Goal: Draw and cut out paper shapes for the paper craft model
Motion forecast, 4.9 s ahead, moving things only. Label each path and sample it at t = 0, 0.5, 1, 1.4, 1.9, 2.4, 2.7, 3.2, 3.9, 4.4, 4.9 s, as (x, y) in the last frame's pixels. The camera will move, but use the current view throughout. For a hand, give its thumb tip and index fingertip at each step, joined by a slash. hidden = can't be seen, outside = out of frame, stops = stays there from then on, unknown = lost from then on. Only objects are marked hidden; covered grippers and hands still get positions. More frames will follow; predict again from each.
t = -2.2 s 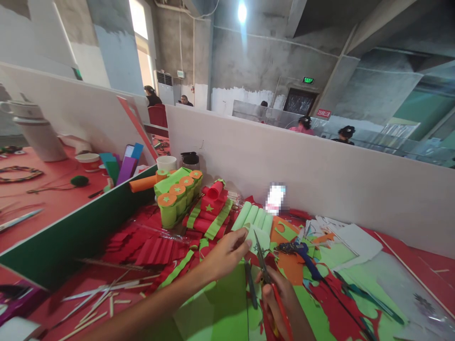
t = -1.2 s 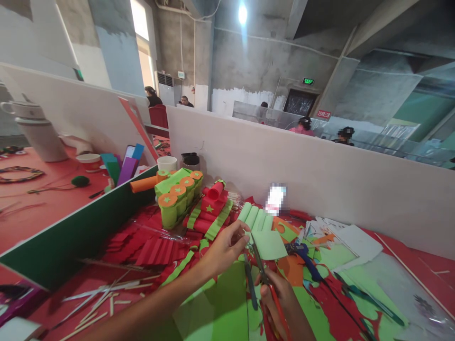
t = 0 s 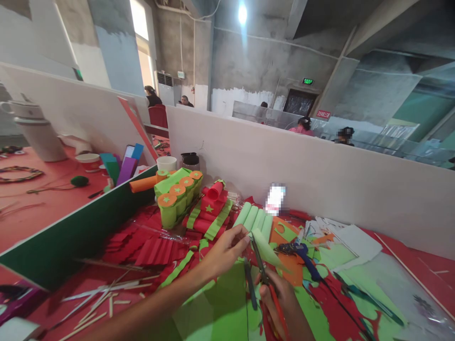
light green paper strip: (267, 250) (262, 254) (260, 254) (259, 255) (259, 255) (259, 255) (259, 255) (260, 254) (273, 256) (269, 260) (266, 258)

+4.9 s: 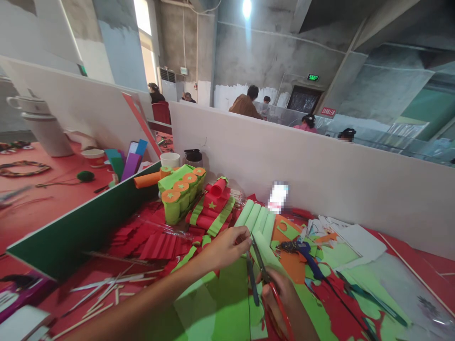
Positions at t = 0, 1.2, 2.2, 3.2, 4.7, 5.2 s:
red and yellow handled scissors: (267, 280) (266, 280) (267, 279) (268, 280) (289, 308) (300, 282)
light green paper strip: (269, 256) (268, 255) (276, 245) (274, 256) (257, 304) (257, 304)
small green paper star cutout: hidden hidden hidden hidden (245, 260) (257, 270)
left hand: (254, 241)/(247, 249) (254, 243)/(249, 251) (255, 245)/(249, 252) (254, 249)/(247, 256) (247, 269)/(237, 272) (255, 282)/(248, 284)
right hand: (263, 286)/(258, 289) (261, 288)/(258, 290) (265, 283)/(256, 287) (264, 288)/(257, 287) (327, 314)/(274, 323) (286, 283)/(280, 272)

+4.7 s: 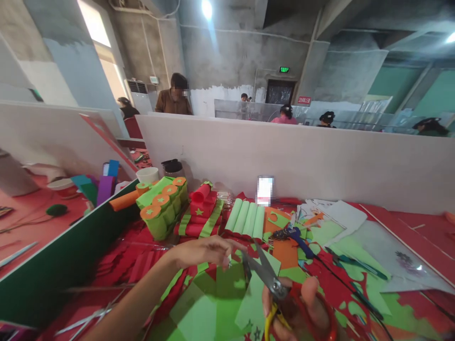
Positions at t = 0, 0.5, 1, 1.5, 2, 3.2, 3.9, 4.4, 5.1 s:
red and yellow handled scissors: (279, 293) (286, 266) (269, 270) (268, 265) (260, 232) (255, 221) (251, 222) (238, 233) (237, 231)
small green paper star cutout: (231, 259) (247, 265) (249, 272) (250, 264) (240, 237) (239, 230) (230, 218) (225, 212) (226, 213)
left hand: (233, 266)/(225, 271) (246, 277)/(240, 280) (247, 277)/(243, 283) (253, 272)/(247, 279) (242, 239)/(239, 245) (237, 225)/(237, 232) (232, 217)/(229, 223) (225, 211)/(222, 216) (227, 214)/(224, 218)
right hand: (311, 289)/(269, 310) (271, 270)/(268, 261) (253, 272)/(254, 260) (250, 271)/(254, 260) (244, 235)/(249, 227) (241, 225)/(244, 217) (239, 225)/(243, 220) (231, 231)/(234, 239) (228, 230)/(234, 240)

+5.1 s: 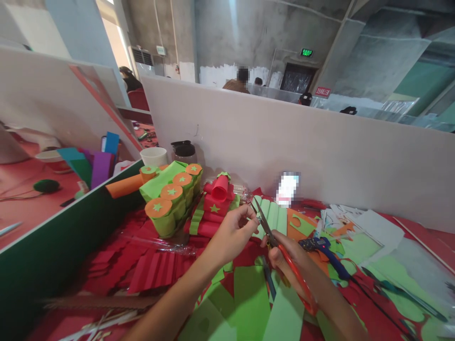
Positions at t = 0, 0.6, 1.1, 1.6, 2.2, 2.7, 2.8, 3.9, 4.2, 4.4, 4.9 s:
right hand: (268, 247)/(268, 256) (267, 247)/(265, 256) (267, 246)/(266, 255) (268, 245)/(265, 256) (265, 247)/(264, 256) (264, 248)/(265, 258) (264, 248)/(265, 257) (267, 246)/(263, 256) (264, 245)/(260, 254) (263, 245)/(262, 256) (265, 236)/(265, 239)

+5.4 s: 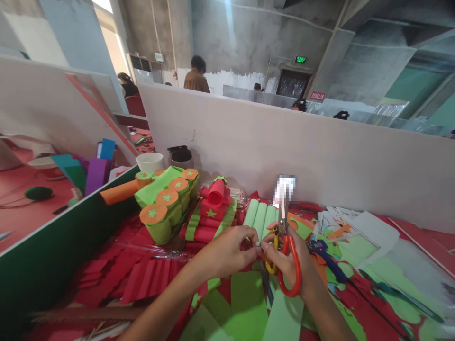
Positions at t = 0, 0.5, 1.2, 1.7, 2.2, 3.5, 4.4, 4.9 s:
red and yellow handled scissors: (283, 239) (286, 238) (290, 238) (275, 249) (266, 252) (266, 250) (287, 239) (289, 238)
small green paper star cutout: (259, 244) (262, 240) (265, 239) (251, 218) (250, 218) (252, 219) (264, 241) (266, 241)
left hand: (263, 250)/(255, 256) (264, 239)/(261, 245) (264, 239)/(263, 244) (251, 217)/(249, 225) (251, 216)/(248, 223) (254, 219)/(250, 225) (266, 241)/(263, 248) (267, 239)/(265, 244)
right hand: (264, 240)/(269, 231) (268, 238)/(272, 228) (270, 236)/(275, 226) (266, 251)/(260, 244) (254, 251)/(251, 252) (254, 253)/(253, 257) (267, 239)/(273, 228) (269, 238)/(275, 229)

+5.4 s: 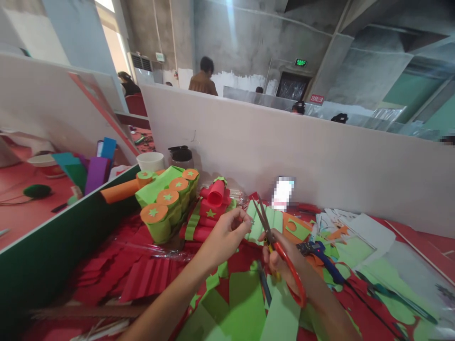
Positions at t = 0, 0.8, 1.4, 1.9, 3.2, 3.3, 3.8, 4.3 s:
red and yellow handled scissors: (274, 247) (266, 250) (265, 249) (264, 250) (263, 250) (263, 251) (307, 278) (283, 303)
small green paper star cutout: (252, 221) (249, 221) (249, 220) (249, 221) (250, 220) (250, 220) (248, 220) (259, 242)
left hand: (252, 223)/(249, 228) (250, 222)/(247, 227) (249, 220)/(246, 225) (250, 220)/(246, 225) (253, 221)/(249, 229) (253, 220)/(250, 228) (248, 221)/(247, 228) (261, 243)/(256, 251)
right hand: (270, 251)/(261, 246) (259, 251)/(257, 257) (261, 249)/(258, 259) (260, 248)/(256, 257) (256, 246)/(253, 257) (256, 242)/(253, 253) (316, 292)/(301, 282) (304, 311)/(285, 309)

